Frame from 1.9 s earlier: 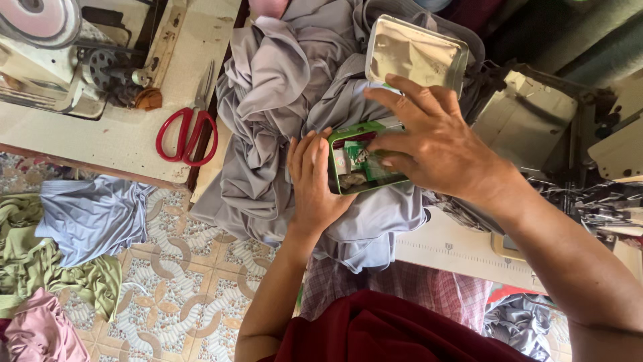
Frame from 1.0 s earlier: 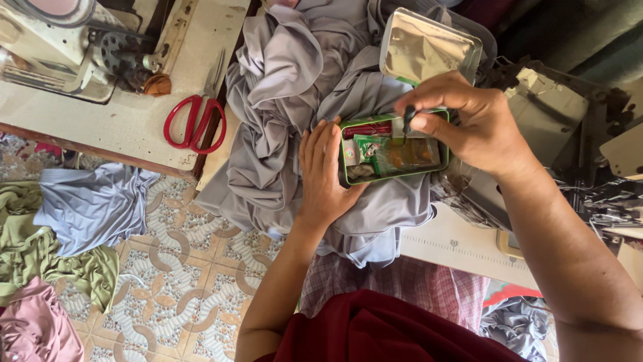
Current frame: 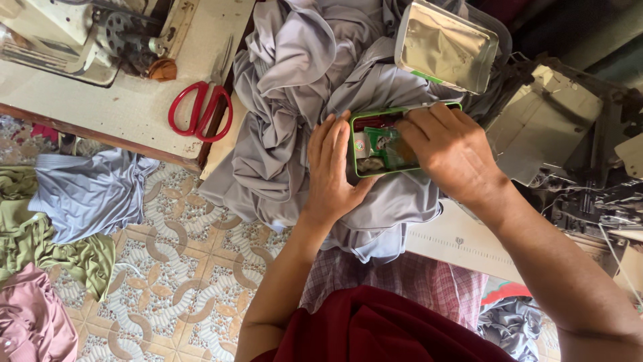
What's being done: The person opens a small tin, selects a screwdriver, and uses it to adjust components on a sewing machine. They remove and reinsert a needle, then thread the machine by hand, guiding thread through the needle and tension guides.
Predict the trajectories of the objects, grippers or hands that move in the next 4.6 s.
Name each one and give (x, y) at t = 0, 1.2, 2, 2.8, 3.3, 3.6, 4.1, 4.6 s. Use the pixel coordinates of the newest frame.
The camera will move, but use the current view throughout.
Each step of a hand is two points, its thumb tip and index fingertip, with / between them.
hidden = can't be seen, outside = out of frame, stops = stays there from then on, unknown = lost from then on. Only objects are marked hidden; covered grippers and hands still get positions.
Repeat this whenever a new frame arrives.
red-handled screwdriver: (374, 122) (365, 131) (373, 159) (422, 142) (449, 148) (466, 160) (482, 172) (481, 170)
needle packet with round sticker: (360, 145) (360, 145) hidden (371, 135) (385, 149) (400, 165) (416, 174) (421, 173)
left hand: (382, 169)/(345, 121) (385, 173)/(347, 126) (384, 184)/(335, 135) (356, 132)/(351, 132) (362, 143)/(362, 121) (396, 175)/(396, 143) (409, 171)/(415, 149) (411, 169)/(420, 145)
right hand: (412, 143)/(403, 123) (399, 144)/(390, 135) (381, 158)/(366, 137) (409, 145)/(402, 131) (409, 161)/(407, 158) (421, 173)/(420, 170) (441, 185)/(429, 178) (443, 179)/(437, 176)

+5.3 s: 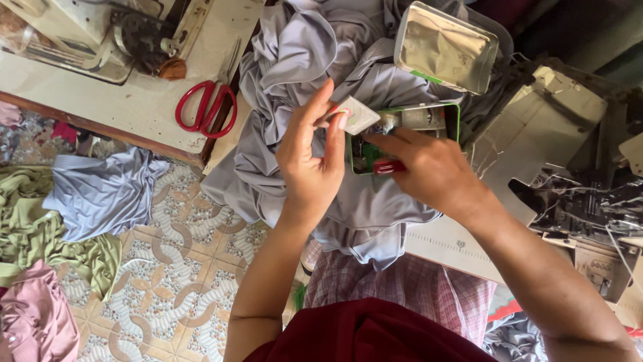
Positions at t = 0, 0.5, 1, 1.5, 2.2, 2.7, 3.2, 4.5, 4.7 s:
green rectangular tin: (404, 138) (404, 138) (404, 138) (394, 131) (399, 132) (398, 135) (403, 128) (421, 134) (421, 134)
red-handled screwdriver: (388, 167) (394, 133) (399, 157) (421, 128) (456, 124) (439, 130) (457, 129) (483, 205) (486, 199)
needle packet with round sticker: (356, 115) (346, 128) (368, 124) (394, 133) (426, 144) hidden hidden hidden hidden
tan paper needle packet: hidden hidden hidden hidden hidden hidden (418, 136) (436, 157) (430, 160)
green plastic sachet: (372, 153) (378, 141) (381, 132) (384, 122) hidden hidden hidden (424, 123) (424, 123)
left hand: (340, 115)/(326, 85) (335, 131)/(324, 104) (363, 131)/(358, 109) (371, 142)/(381, 126) (397, 136)/(414, 127) (390, 147)/(382, 140) (397, 136)/(399, 123) (417, 167)/(417, 151) (412, 173)/(418, 157)
right hand: (395, 165)/(370, 137) (386, 121)/(396, 118) (405, 163)/(380, 149) (415, 140)/(399, 117) (446, 128)/(437, 112) (427, 148)/(441, 126) (436, 143)/(441, 125) (438, 187)/(474, 150) (443, 179)/(470, 147)

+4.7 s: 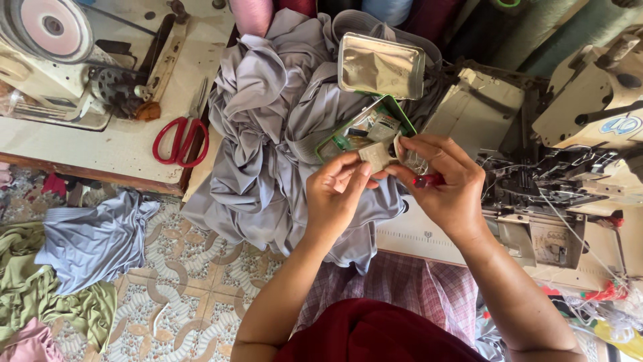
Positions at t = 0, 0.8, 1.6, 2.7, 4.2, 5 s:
red-handled screwdriver: (428, 180) (455, 153) (391, 122) (389, 133) (445, 233) (459, 207)
needle packet with round sticker: hidden hidden (371, 125) (374, 124) (417, 178) (407, 193)
tan paper needle packet: (379, 155) (378, 155) hidden (342, 138) (341, 151) (341, 151)
left hand: (366, 168)/(370, 155) (372, 168)/(370, 144) (349, 157)/(343, 126) (327, 173)/(337, 148) (399, 191)/(412, 170) (400, 203)/(388, 162)
right hand: (391, 169)/(407, 138) (414, 155)/(409, 135) (384, 107)/(375, 99) (381, 140)/(378, 111) (411, 201)/(424, 188) (427, 190)/(427, 179)

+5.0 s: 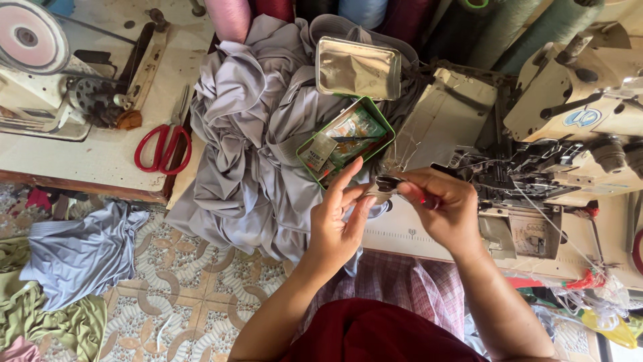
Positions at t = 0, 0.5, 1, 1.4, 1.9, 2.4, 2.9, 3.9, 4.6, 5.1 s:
red-handled screwdriver: (429, 201) (431, 217) (423, 224) (416, 212) (448, 202) (447, 204) (438, 227) (516, 260) (625, 266) (564, 219)
needle packet with round sticker: (380, 190) (379, 198) (374, 201) (371, 201) (365, 210) (367, 202) (375, 200) (381, 210) stops
sewing machine needle: hidden hidden hidden hidden (406, 192) (403, 196) (407, 214) (488, 239) (496, 198) (502, 168)
left hand: (372, 200)/(357, 160) (376, 208)/(372, 173) (371, 214)/(371, 171) (366, 215)/(365, 164) (358, 216)/(350, 169) (358, 216)/(350, 173) (375, 205)/(372, 182) (487, 247)/(484, 241) (520, 241)/(521, 234) (499, 173)/(499, 163)
right hand: (399, 185)/(398, 176) (412, 197)/(403, 189) (407, 208)/(396, 196) (404, 200)/(392, 194) (421, 188)/(421, 183) (411, 191)/(414, 188) (442, 224)/(427, 204) (503, 248)/(507, 232) (608, 259)/(609, 252) (552, 207)/(560, 205)

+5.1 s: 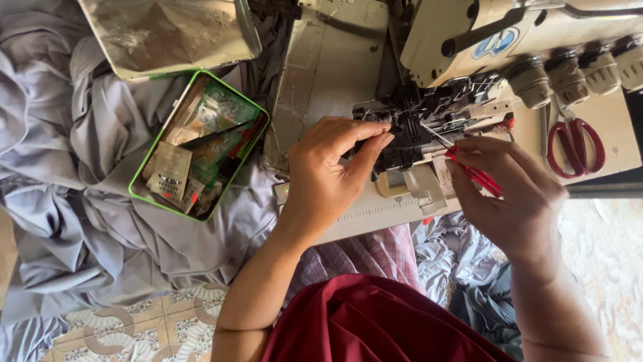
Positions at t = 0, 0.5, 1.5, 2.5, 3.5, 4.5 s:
red-handled screwdriver: (474, 173) (467, 143) (465, 139) (466, 137) (454, 139) (471, 151)
left hand: (387, 138)/(384, 125) (377, 135)/(374, 124) (374, 135)/(371, 124) (374, 136)/(371, 125) (376, 138)/(374, 130) (415, 100)/(406, 95)
right hand: (459, 159)/(467, 156) (471, 138)/(462, 113) (467, 138)/(461, 114) (469, 146)/(462, 122) (452, 146)/(447, 119) (459, 132)/(467, 141)

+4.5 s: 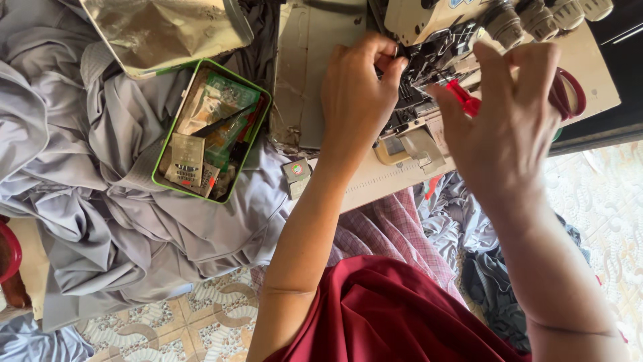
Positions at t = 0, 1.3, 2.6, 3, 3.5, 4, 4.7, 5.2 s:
red-handled screwdriver: (462, 98) (447, 90) (480, 147) (479, 153) (482, 164) (462, 149) (365, 231) (372, 209)
sewing machine needle: hidden hidden hidden hidden hidden (395, 140) (335, 244) (330, 219)
left hand: (402, 59)/(393, 56) (408, 55)/(403, 56) (412, 52)/(409, 50) (411, 52)/(405, 53) (401, 64)/(395, 69) (399, 157)/(392, 155) (337, 256)/(329, 251) (317, 230)/(309, 230)
right hand: (448, 81)/(457, 90) (444, 89)/(448, 77) (464, 140)/(463, 120) (463, 147)/(462, 131) (461, 157)/(461, 140) (422, 145)/(414, 128) (343, 246)/(338, 237) (348, 211)/(351, 209)

